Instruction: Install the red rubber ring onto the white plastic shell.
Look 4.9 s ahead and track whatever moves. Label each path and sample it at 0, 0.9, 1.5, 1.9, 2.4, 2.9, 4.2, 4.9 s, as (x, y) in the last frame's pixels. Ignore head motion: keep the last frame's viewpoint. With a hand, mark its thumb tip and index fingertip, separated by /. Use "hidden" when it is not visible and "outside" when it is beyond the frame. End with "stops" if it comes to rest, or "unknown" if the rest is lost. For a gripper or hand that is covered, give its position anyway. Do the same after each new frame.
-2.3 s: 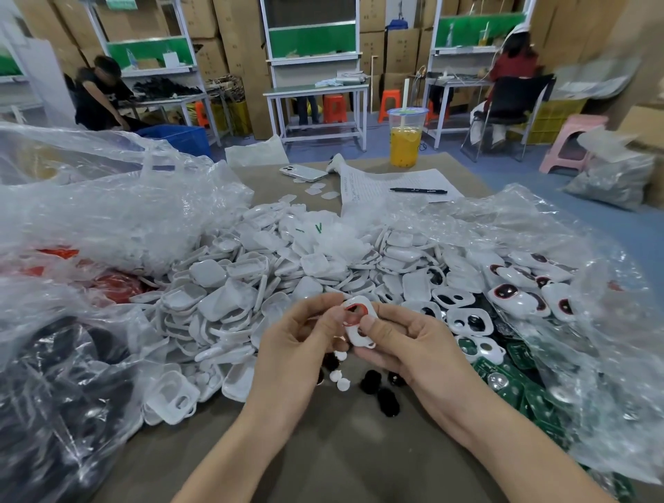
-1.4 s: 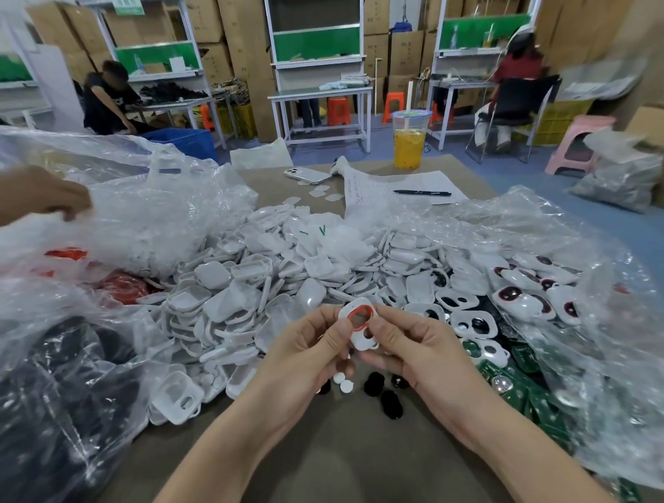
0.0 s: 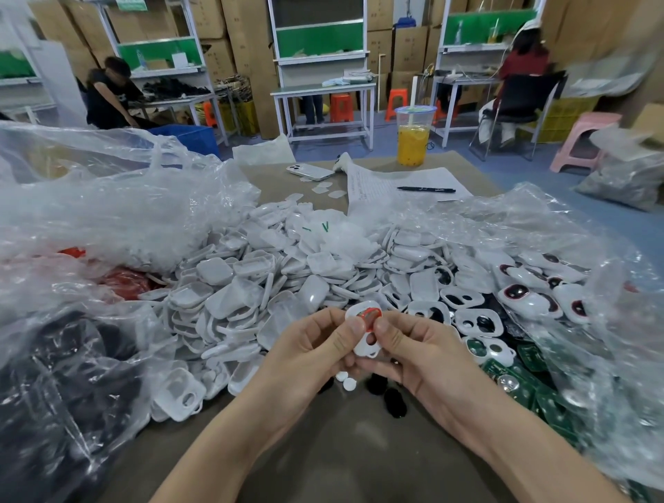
red rubber ring: (368, 318) (366, 317) (371, 316) (367, 322) (363, 327) (362, 331) (367, 319) (365, 322)
left hand: (363, 317)/(372, 328) (369, 323)/(373, 307) (361, 317)/(372, 307) (359, 320)/(361, 310) (355, 326)/(370, 302) (349, 325)/(370, 311) (358, 308)/(366, 304) (348, 304)/(364, 312)
right hand: (368, 316)/(349, 320) (376, 312)/(355, 315) (378, 317)/(359, 318) (373, 323)/(356, 324) (366, 329)/(353, 328) (370, 322)/(351, 321) (381, 306)/(356, 308) (374, 309)/(355, 308)

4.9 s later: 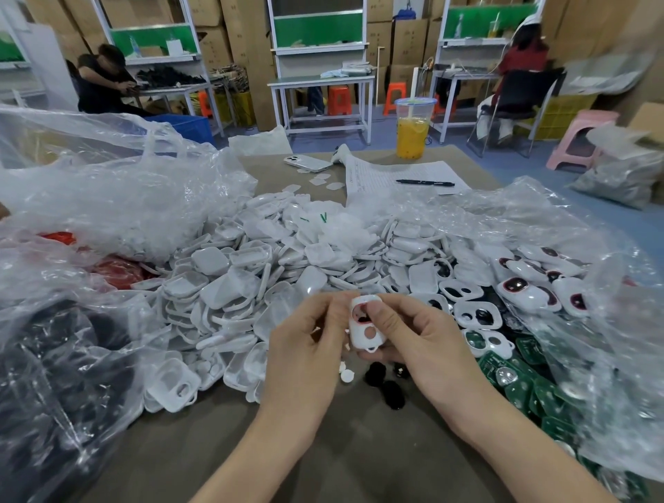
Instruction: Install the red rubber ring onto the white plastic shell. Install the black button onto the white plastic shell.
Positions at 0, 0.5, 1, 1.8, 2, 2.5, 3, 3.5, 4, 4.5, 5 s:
white plastic shell: (366, 323) (399, 295) (414, 301) (403, 328) (398, 328) (391, 319) (407, 297) (389, 310) (369, 315) (362, 316) (361, 317)
red rubber ring: (364, 312) (399, 283) (400, 293) (400, 310) (400, 314) (392, 308) (391, 303) (390, 298) hidden hidden hidden
black oval button: hidden hidden hidden (354, 318) (330, 314) (324, 311) (347, 314) (366, 314) (370, 307) (365, 308) (364, 307)
left hand: (347, 294)/(364, 302) (394, 361)/(386, 353) (369, 327)/(381, 320) (357, 322)/(376, 302) (339, 321)/(359, 295) (331, 316)/(350, 291) (349, 308)/(353, 297) (363, 313)/(365, 295) (362, 311)/(367, 306) (364, 307)/(356, 280) (361, 306)/(361, 289)
right hand: (374, 299)/(354, 298) (411, 274)/(392, 278) (410, 285)/(398, 263) (375, 311)/(373, 288) (361, 323)/(365, 286) (380, 307)/(369, 289) (379, 303)/(378, 278) (382, 296)/(369, 290) (369, 313)/(367, 297) (364, 315)/(363, 305) (362, 315)/(359, 306)

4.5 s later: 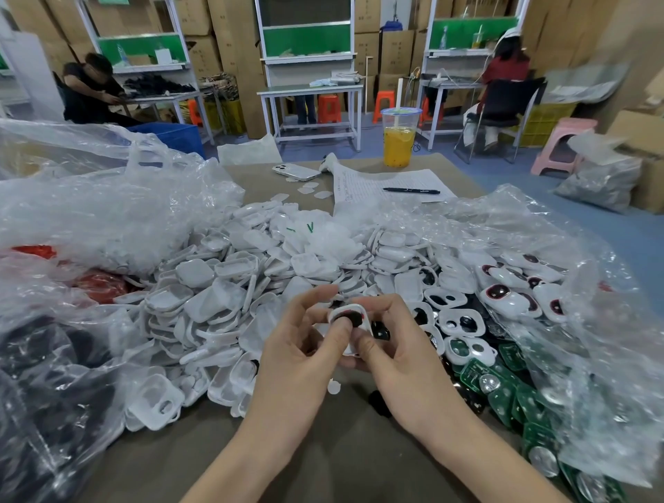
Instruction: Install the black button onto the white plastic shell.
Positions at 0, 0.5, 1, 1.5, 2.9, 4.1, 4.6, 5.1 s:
white plastic shell: (347, 328) (345, 329) (395, 303) (402, 301) (383, 315) (371, 317) (372, 319) (364, 328)
black oval button: (350, 319) (348, 318) (396, 293) (402, 289) (392, 307) (381, 308) hidden hidden
small white round button: hidden hidden (333, 341) hidden (341, 322) (339, 324) (339, 323) hidden
left hand: (348, 319)/(340, 292) (345, 317)/(345, 301) (345, 345)/(347, 344) (351, 381)/(337, 386) (340, 324)/(341, 312) (337, 320)/(347, 315) (331, 315)/(345, 316) (348, 331)/(350, 325)
right hand: (349, 326)/(347, 316) (347, 327)/(343, 318) (399, 289)/(403, 285) (404, 286)/(394, 276) (382, 302)/(379, 296) (375, 304)/(369, 296) (374, 308)/(372, 301) (361, 317)/(360, 311)

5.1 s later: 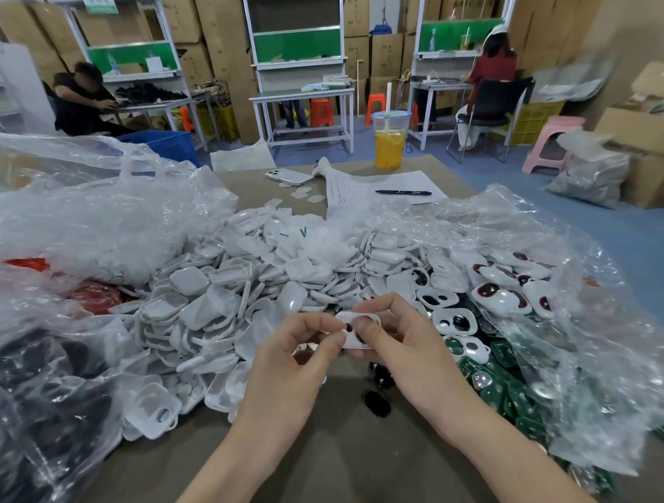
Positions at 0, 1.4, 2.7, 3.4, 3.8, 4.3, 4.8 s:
white plastic shell: (357, 330) (344, 338) (344, 334) (345, 335) (342, 332) (345, 337) (359, 344)
black oval button: hidden hidden (355, 332) (354, 329) (352, 328) (355, 331) (367, 338)
left hand: (342, 333)/(343, 327) (338, 338)/(343, 305) (335, 331)/(348, 315) (336, 330)/(347, 320) (334, 325)/(337, 310) (336, 332)/(337, 317) (360, 371)/(350, 358)
right hand: (354, 319)/(353, 313) (345, 325)/(332, 315) (350, 326)/(331, 309) (344, 330)/(331, 312) (347, 327)/(334, 311) (344, 334)/(335, 320) (357, 344)/(342, 327)

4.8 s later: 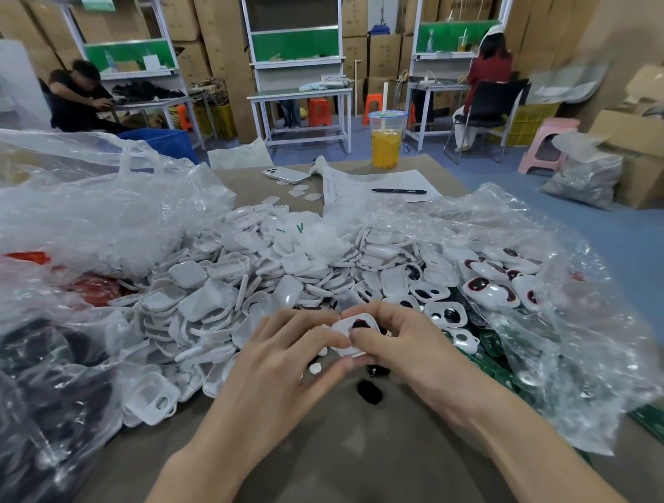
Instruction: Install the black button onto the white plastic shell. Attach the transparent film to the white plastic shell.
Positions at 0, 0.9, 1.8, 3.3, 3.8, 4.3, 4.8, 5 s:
white plastic shell: (353, 334) (345, 389) stops
black oval button: (360, 329) (350, 390) stops
transparent film: hidden hidden hidden hidden (352, 302) (351, 287) (325, 306) (322, 308)
left hand: (353, 358)/(344, 347) (338, 419)/(334, 414) (312, 378)/(322, 367) (296, 326)/(298, 318) (293, 327)/(298, 317) (307, 311)/(316, 297) (320, 308)/(327, 310) (313, 305)/(322, 306)
right hand: (351, 334)/(337, 318) (452, 306)/(442, 284) (445, 362)/(452, 330) (403, 308)/(396, 291) (361, 298)/(371, 292) (357, 286)/(350, 281) (333, 300)/(333, 293) (332, 301)/(331, 296)

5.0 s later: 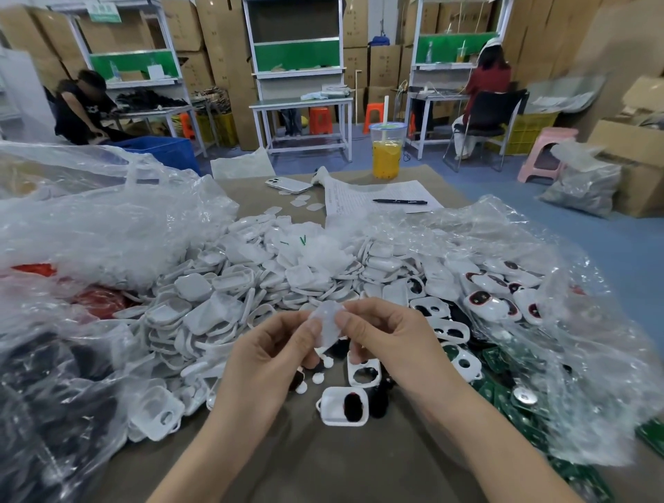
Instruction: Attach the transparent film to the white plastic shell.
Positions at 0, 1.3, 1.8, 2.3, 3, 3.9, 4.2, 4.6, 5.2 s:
transparent film: (326, 325) (324, 324) (326, 329) (326, 334) (325, 391) (349, 406) stops
left hand: (317, 322)/(325, 322) (305, 324)/(314, 320) (311, 324)/(313, 310) (328, 333)/(327, 338) (315, 392)/(315, 396) (338, 423)/(340, 414) (344, 415)/(344, 412) (339, 412)/(338, 411) (342, 419)/(342, 422)
right hand: (336, 317)/(334, 312) (336, 320)/(338, 318) (342, 318)/(336, 308) (335, 329)/(325, 323) (359, 407)/(359, 379) (355, 430)/(345, 383) stops

